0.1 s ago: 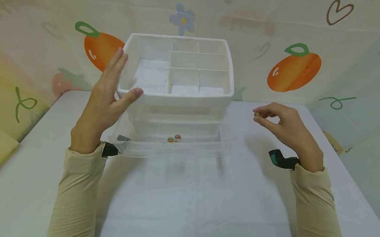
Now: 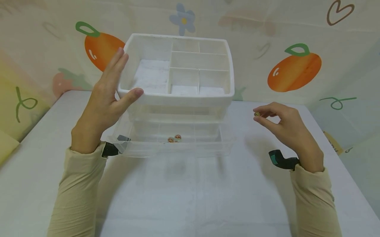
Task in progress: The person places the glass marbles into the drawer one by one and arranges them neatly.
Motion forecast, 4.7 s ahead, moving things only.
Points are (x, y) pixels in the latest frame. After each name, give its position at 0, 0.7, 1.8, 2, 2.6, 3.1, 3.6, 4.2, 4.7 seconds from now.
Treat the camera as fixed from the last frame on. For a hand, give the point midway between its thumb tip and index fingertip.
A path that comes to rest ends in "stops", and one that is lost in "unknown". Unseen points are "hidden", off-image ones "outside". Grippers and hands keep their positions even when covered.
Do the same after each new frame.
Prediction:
pale green glass marble: (256, 115) (254, 113) (248, 119) (247, 121) (233, 127) (217, 126) (209, 129) (201, 131) (196, 134)
right hand: (251, 116) (248, 116) (244, 123) (241, 124) (228, 130) (214, 131) (205, 133) (197, 135) (192, 137)

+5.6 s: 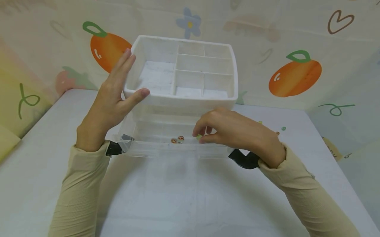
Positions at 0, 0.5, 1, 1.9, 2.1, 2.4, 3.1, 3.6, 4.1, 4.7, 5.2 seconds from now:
pale green glass marble: (200, 137) (186, 142) stops
right hand: (194, 141) (193, 139) (199, 136) (218, 127) (222, 125) (228, 123) (234, 121) (236, 119) (241, 118) (246, 118) (249, 118)

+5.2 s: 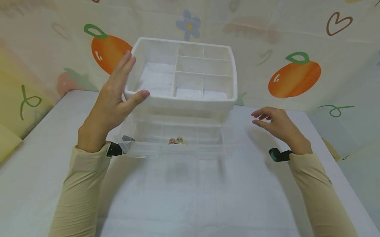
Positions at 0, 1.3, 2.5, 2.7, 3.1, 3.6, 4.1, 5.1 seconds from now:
right hand: (249, 119) (255, 124) (254, 127) (254, 128) (253, 129) (253, 129) (252, 128) (247, 125)

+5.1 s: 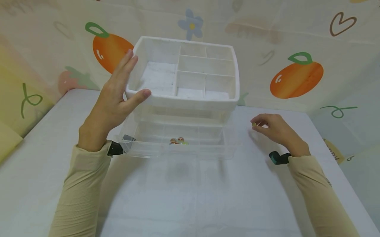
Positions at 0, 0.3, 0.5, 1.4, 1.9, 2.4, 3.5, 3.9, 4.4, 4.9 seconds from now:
yellow-green glass marble: (254, 124) (253, 123) (253, 122) (250, 117) (251, 116) (250, 116) (231, 123) (217, 128) (206, 129) (203, 130)
right hand: (248, 126) (247, 124) (247, 123) (244, 120) (245, 119) (245, 120) (224, 128) (213, 132) (201, 132) (199, 133)

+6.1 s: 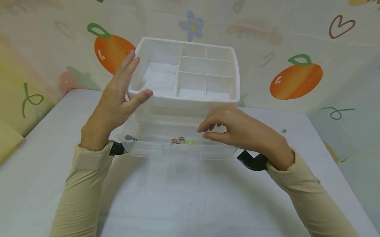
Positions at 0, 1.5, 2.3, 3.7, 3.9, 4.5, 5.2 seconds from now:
right hand: (199, 136) (231, 131) (249, 127) (262, 122) (263, 123) (266, 125) (267, 130)

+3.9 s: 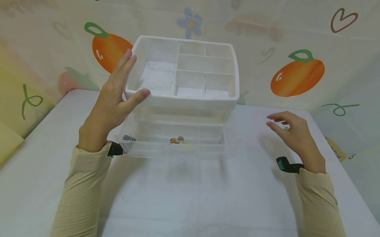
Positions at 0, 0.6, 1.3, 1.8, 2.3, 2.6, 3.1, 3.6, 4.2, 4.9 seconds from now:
right hand: (263, 121) (266, 123) (268, 128) (270, 131) (273, 132) (274, 133) (275, 138) (274, 138) (271, 138) (269, 136)

